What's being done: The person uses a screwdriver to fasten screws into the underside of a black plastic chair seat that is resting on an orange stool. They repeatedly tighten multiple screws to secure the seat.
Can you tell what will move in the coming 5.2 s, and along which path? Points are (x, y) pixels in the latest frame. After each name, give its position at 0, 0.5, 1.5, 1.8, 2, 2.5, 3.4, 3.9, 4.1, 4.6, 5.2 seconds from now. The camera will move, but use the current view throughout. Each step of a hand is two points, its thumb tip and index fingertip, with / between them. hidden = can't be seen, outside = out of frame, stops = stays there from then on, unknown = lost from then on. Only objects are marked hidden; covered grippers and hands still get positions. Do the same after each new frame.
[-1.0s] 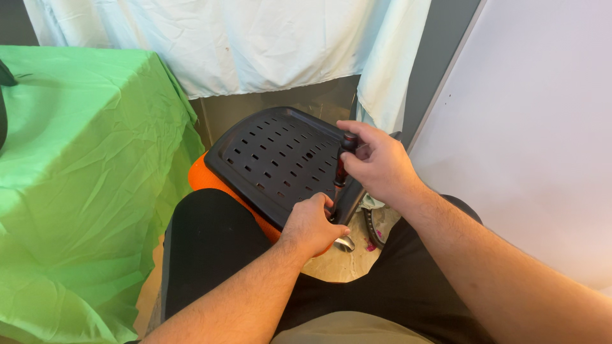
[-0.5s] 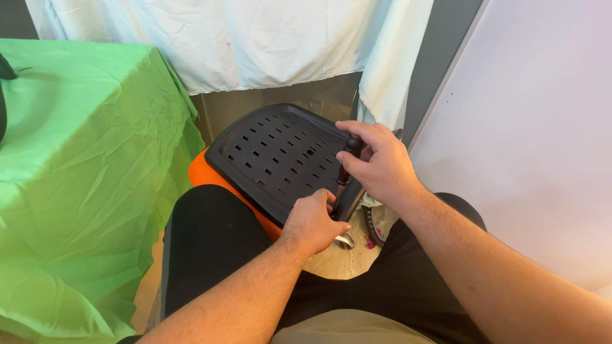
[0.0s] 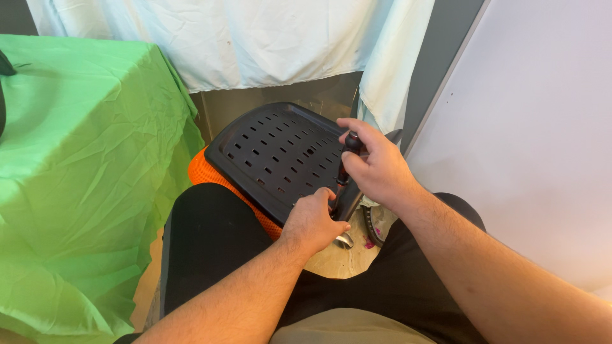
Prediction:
left hand: (349, 229)/(331, 197) (352, 177)/(341, 167) (344, 166)/(352, 164) (345, 168)/(352, 164) (351, 174)/(348, 168) (348, 170)/(345, 164) (350, 172)/(347, 165) (345, 170)/(350, 164) (350, 178)/(343, 168) (347, 173)/(349, 164) (354, 219)/(336, 206)
right hand: (347, 157)/(338, 122) (353, 142)/(342, 128) (359, 137)/(346, 134) (358, 140)/(349, 133) (352, 139)/(349, 132) (358, 136)/(349, 134) (357, 142)/(348, 133) (359, 140)/(348, 129) (349, 141)/(346, 134) (349, 147)/(342, 135) (338, 157)/(338, 142)

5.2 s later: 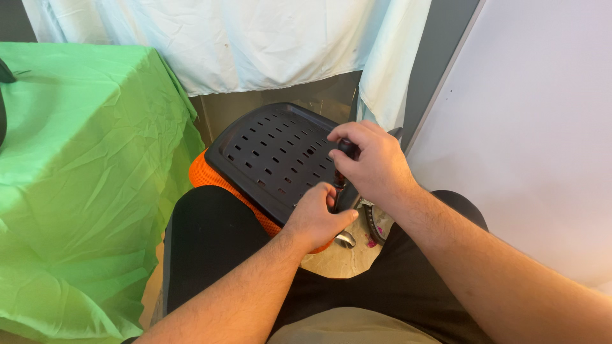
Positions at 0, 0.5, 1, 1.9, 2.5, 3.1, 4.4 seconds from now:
red and black screwdriver: (341, 172) (337, 170) (333, 157) (323, 178) (321, 178) stops
left hand: (352, 217)/(335, 205) (348, 231)/(330, 212) (332, 197)/(325, 201) (320, 209)/(309, 214) (322, 210)/(312, 216) (319, 209)/(309, 214) (326, 195)/(319, 188)
right hand: (335, 156)/(334, 141) (333, 168)/(336, 140) (321, 162)/(331, 136) (320, 182)/(322, 162) (319, 181)/(321, 162) (316, 179)/(320, 160) (315, 172)/(307, 149)

